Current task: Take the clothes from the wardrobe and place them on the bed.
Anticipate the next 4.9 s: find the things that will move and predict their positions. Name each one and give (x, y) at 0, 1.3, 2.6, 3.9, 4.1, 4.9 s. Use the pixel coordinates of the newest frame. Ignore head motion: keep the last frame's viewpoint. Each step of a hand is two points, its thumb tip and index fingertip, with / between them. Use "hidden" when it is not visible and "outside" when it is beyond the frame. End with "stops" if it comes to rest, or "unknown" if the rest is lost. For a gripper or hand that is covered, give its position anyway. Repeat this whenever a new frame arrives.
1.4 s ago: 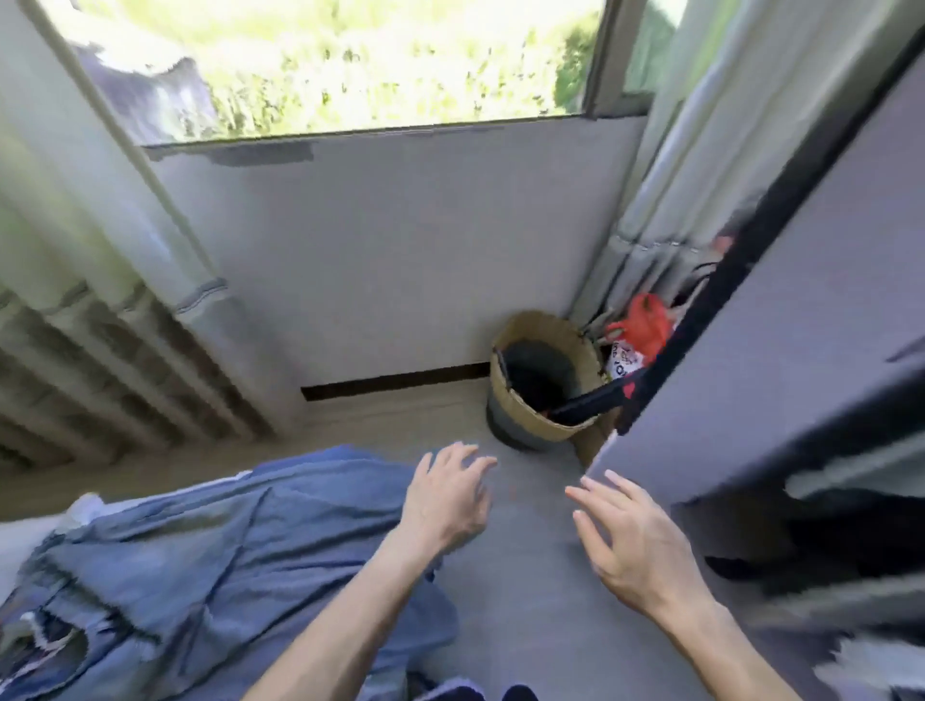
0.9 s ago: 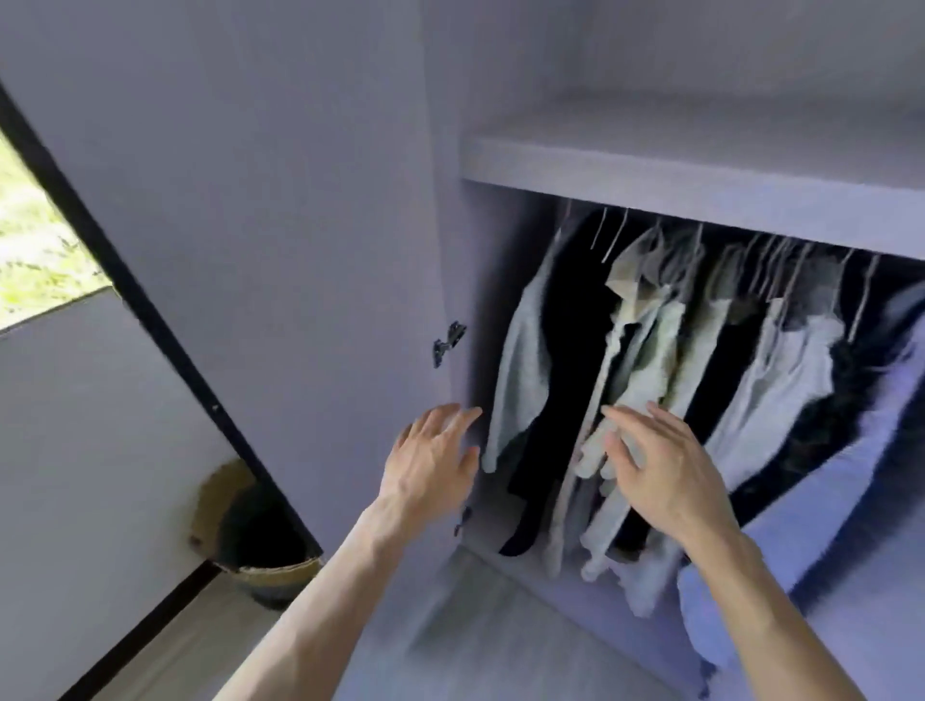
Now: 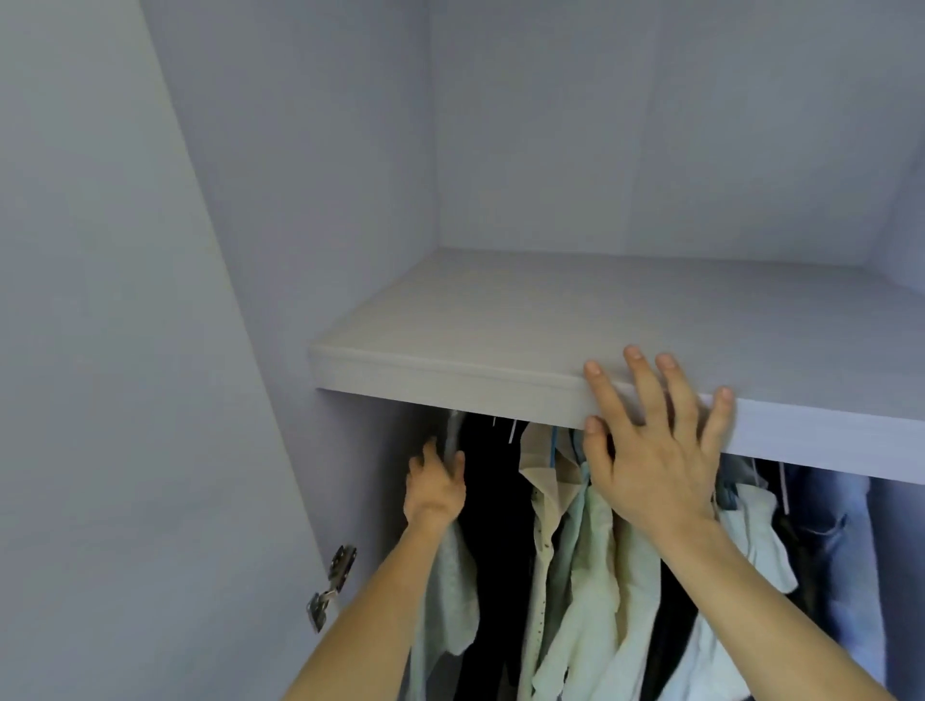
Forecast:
grey knit sweater on pink hanger: (448, 593) (427, 661) hidden hidden hidden hidden
left hand: (459, 452)/(431, 438) (407, 610)/(406, 565) unknown
right hand: (600, 412)/(605, 357) (542, 571)/(546, 503) unknown

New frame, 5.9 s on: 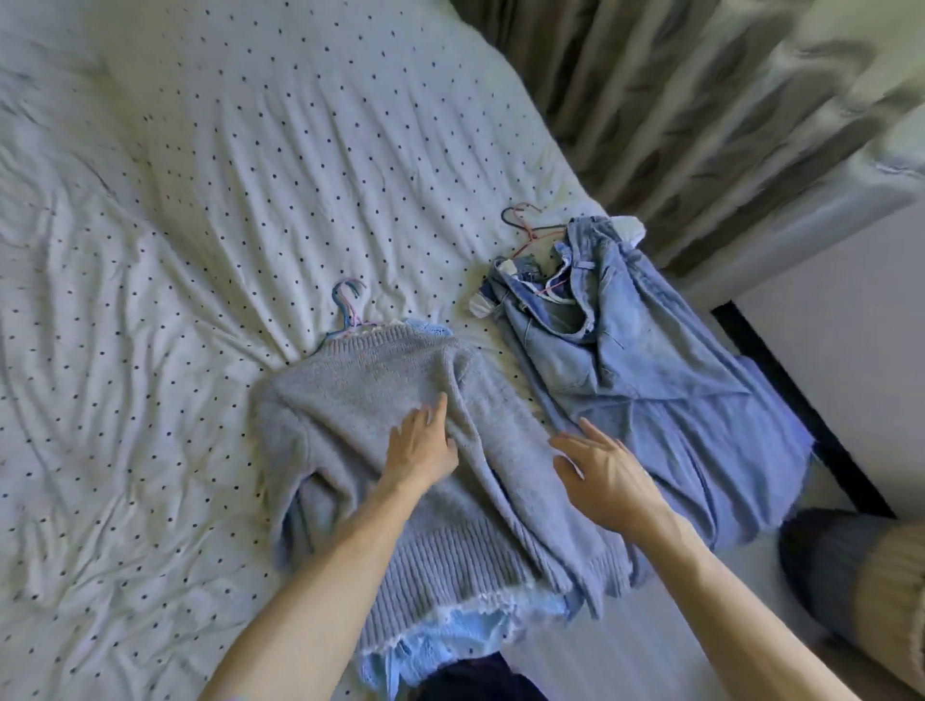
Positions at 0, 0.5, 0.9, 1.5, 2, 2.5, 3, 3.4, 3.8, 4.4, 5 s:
left hand: (449, 438)/(439, 393) outside outside unknown
right hand: (558, 452)/(549, 433) outside unknown

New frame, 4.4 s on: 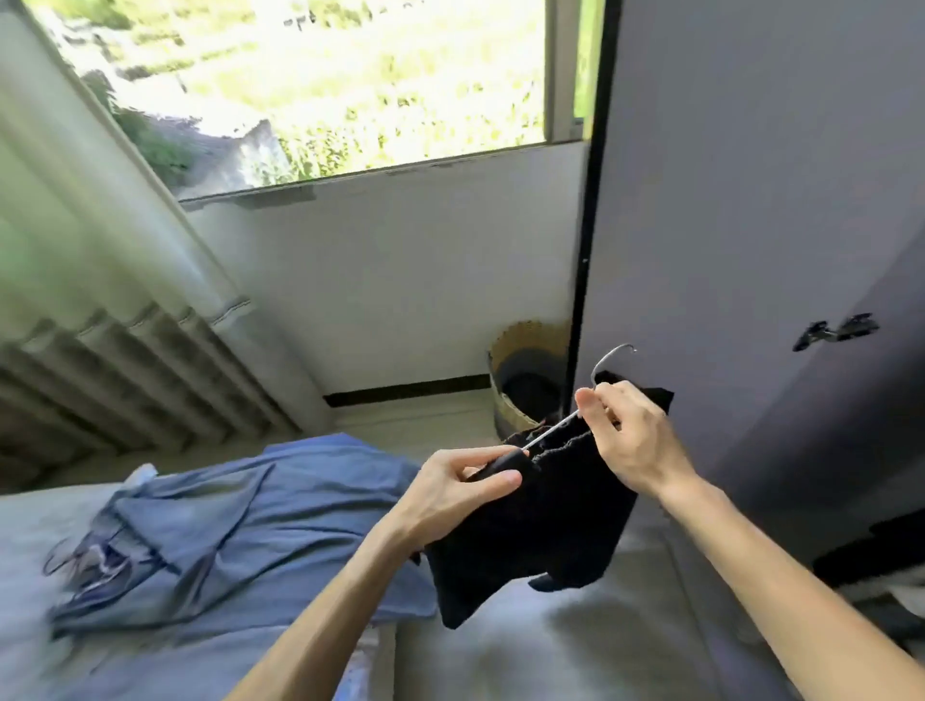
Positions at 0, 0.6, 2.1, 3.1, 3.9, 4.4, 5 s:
dark gathered-neck blouse on white hanger: (535, 520) (292, 631) (172, 493) (190, 554) (195, 527) stops
left hand: (514, 476)/(527, 455) (236, 568)/(244, 535) (5, 414)/(21, 406) (42, 567)/(52, 569) (145, 519)/(145, 517) (352, 443)/(362, 425) (788, 495)/(820, 473)
right hand: (582, 392)/(582, 420) (232, 523)/(269, 498) (264, 417)/(273, 413) (208, 528)/(202, 507) (218, 485)/(222, 475) (387, 452)/(396, 433) outside

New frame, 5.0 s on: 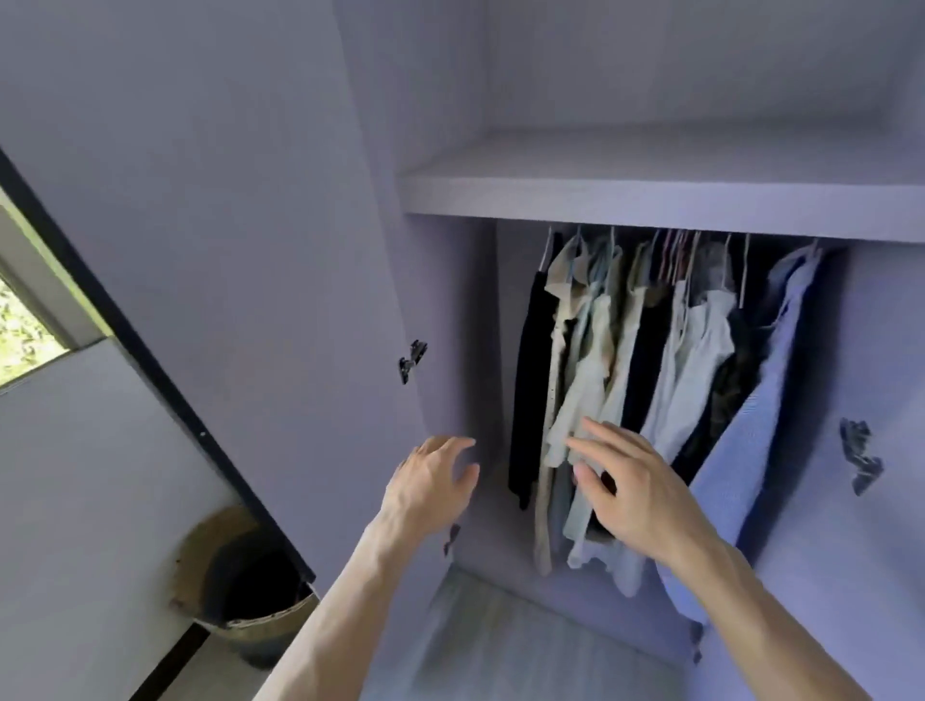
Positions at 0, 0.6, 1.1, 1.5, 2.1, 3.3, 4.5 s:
black long-sleeve top on white hanger: (532, 383) (532, 383) (540, 373) (530, 353) (504, 361) outside hidden
left hand: (472, 461)/(473, 435) (533, 301)/(523, 286) (544, 288)/(541, 275) (522, 263)/(520, 260) (492, 313)/(498, 302) outside unknown
right hand: (580, 463)/(565, 435) (664, 203)/(675, 161) (665, 200)/(670, 159) (665, 200)/(670, 158) (665, 199)/(673, 163) outside unknown

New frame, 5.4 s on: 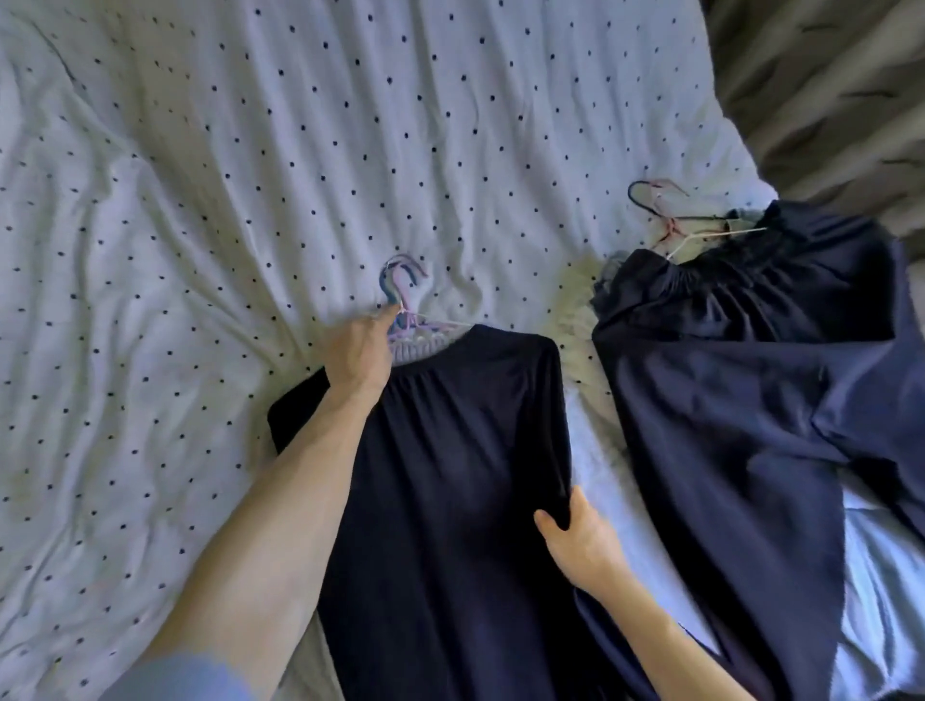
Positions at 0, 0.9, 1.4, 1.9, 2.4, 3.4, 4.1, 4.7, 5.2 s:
black long-sleeve top on white hanger: (448, 506) outside hidden hidden hidden hidden hidden hidden hidden
left hand: (371, 339)/(394, 306) outside/(623, 622) outside unknown
right hand: (539, 511)/(553, 499) outside outside unknown

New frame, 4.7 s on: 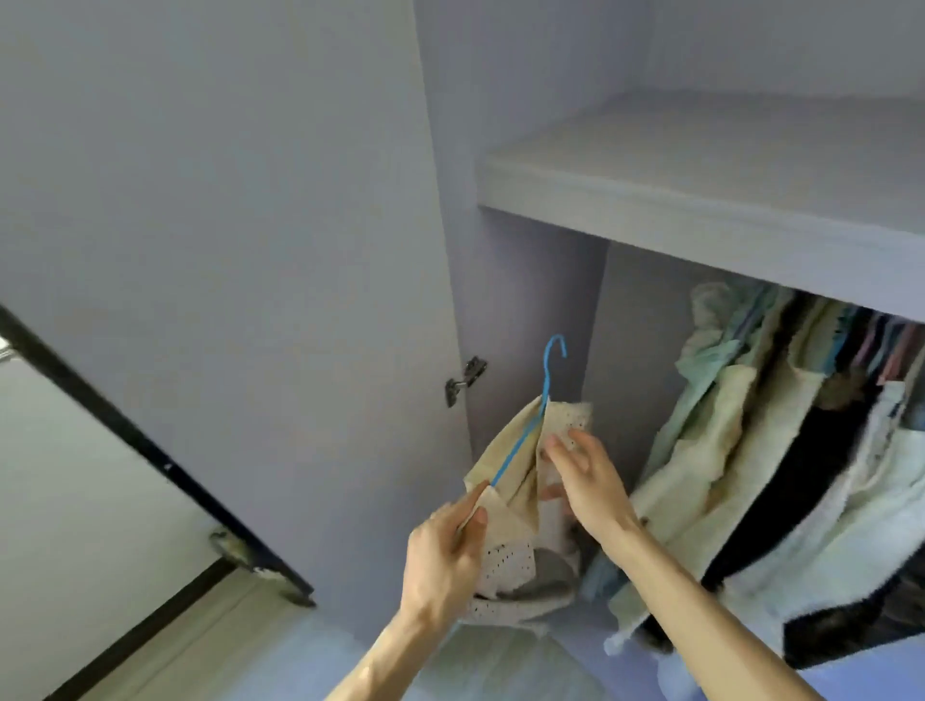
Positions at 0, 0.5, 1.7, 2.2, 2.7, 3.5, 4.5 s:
beige polka-dot shirt on blue hanger: (523, 528) outside outside outside hidden outside outside
left hand: (479, 509)/(496, 487) outside outside unknown
right hand: (547, 437)/(560, 423) outside outside outside outside outside outside

